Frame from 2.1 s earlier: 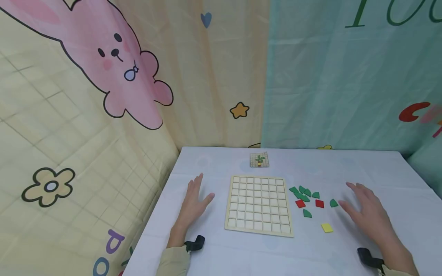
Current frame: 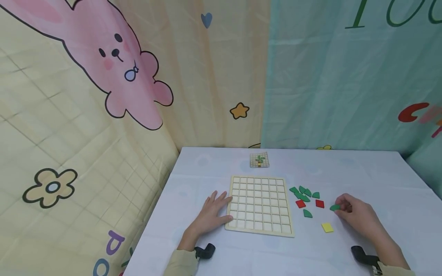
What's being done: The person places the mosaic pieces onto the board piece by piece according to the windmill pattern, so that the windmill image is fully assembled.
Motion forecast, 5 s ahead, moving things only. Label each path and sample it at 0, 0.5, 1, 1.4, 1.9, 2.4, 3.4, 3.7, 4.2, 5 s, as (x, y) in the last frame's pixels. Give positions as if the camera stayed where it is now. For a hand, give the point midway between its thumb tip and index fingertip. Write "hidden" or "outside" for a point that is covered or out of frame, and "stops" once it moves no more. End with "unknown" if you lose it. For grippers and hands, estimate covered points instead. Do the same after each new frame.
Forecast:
green quarter-circle mosaic piece: (334, 208) (331, 207) (325, 202) (313, 198) (297, 195) (284, 192) (264, 186) (260, 187) stops
right hand: (337, 210) (334, 209) (327, 203) (314, 199) (299, 195) (284, 190) (264, 185) (260, 185) stops

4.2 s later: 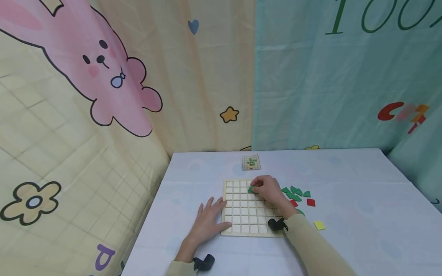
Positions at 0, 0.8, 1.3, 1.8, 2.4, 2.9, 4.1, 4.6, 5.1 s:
right hand: (250, 189) (251, 188) (257, 183) (268, 181) (283, 183) (284, 189) (284, 190) (283, 188) (279, 188)

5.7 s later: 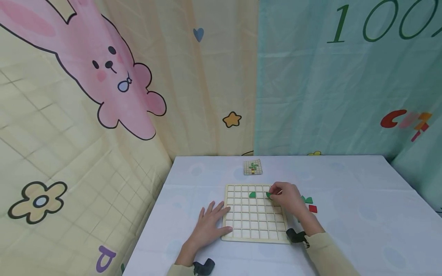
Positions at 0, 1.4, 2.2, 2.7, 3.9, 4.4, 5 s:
green quarter-circle mosaic piece: (269, 195) (253, 199) stops
right hand: (270, 196) (253, 200) (252, 202) (253, 201) (286, 189) (294, 191) (296, 195)

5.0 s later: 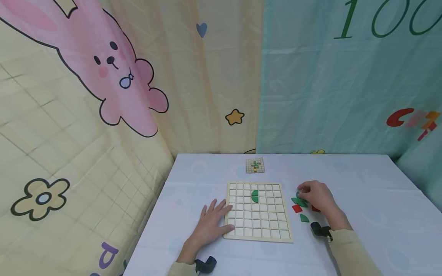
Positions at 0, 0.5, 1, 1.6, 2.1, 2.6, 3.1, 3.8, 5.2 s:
green quarter-circle mosaic piece: (298, 194) (297, 194) (296, 194) (293, 194) (295, 192) (293, 191) (285, 193) (276, 196) (263, 200)
right hand: (298, 194) (297, 196) (296, 196) (294, 195) (295, 191) (291, 190) (285, 191) (275, 195) (264, 200)

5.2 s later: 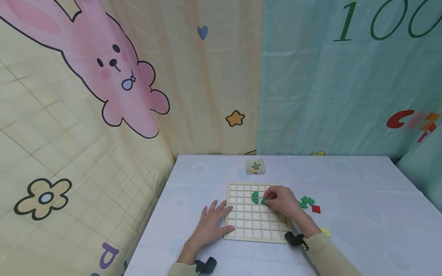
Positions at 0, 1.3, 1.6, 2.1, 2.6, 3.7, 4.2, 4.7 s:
right hand: (264, 201) (271, 195) (267, 196) (280, 195) (294, 198) (294, 203) stops

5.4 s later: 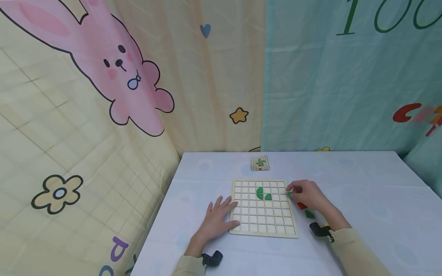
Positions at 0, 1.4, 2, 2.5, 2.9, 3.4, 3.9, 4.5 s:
green quarter-circle mosaic piece: (289, 195) (276, 194) (274, 196) stops
right hand: (289, 194) (274, 194) (274, 195) (273, 196) (274, 196) (278, 192) (288, 189) (307, 188)

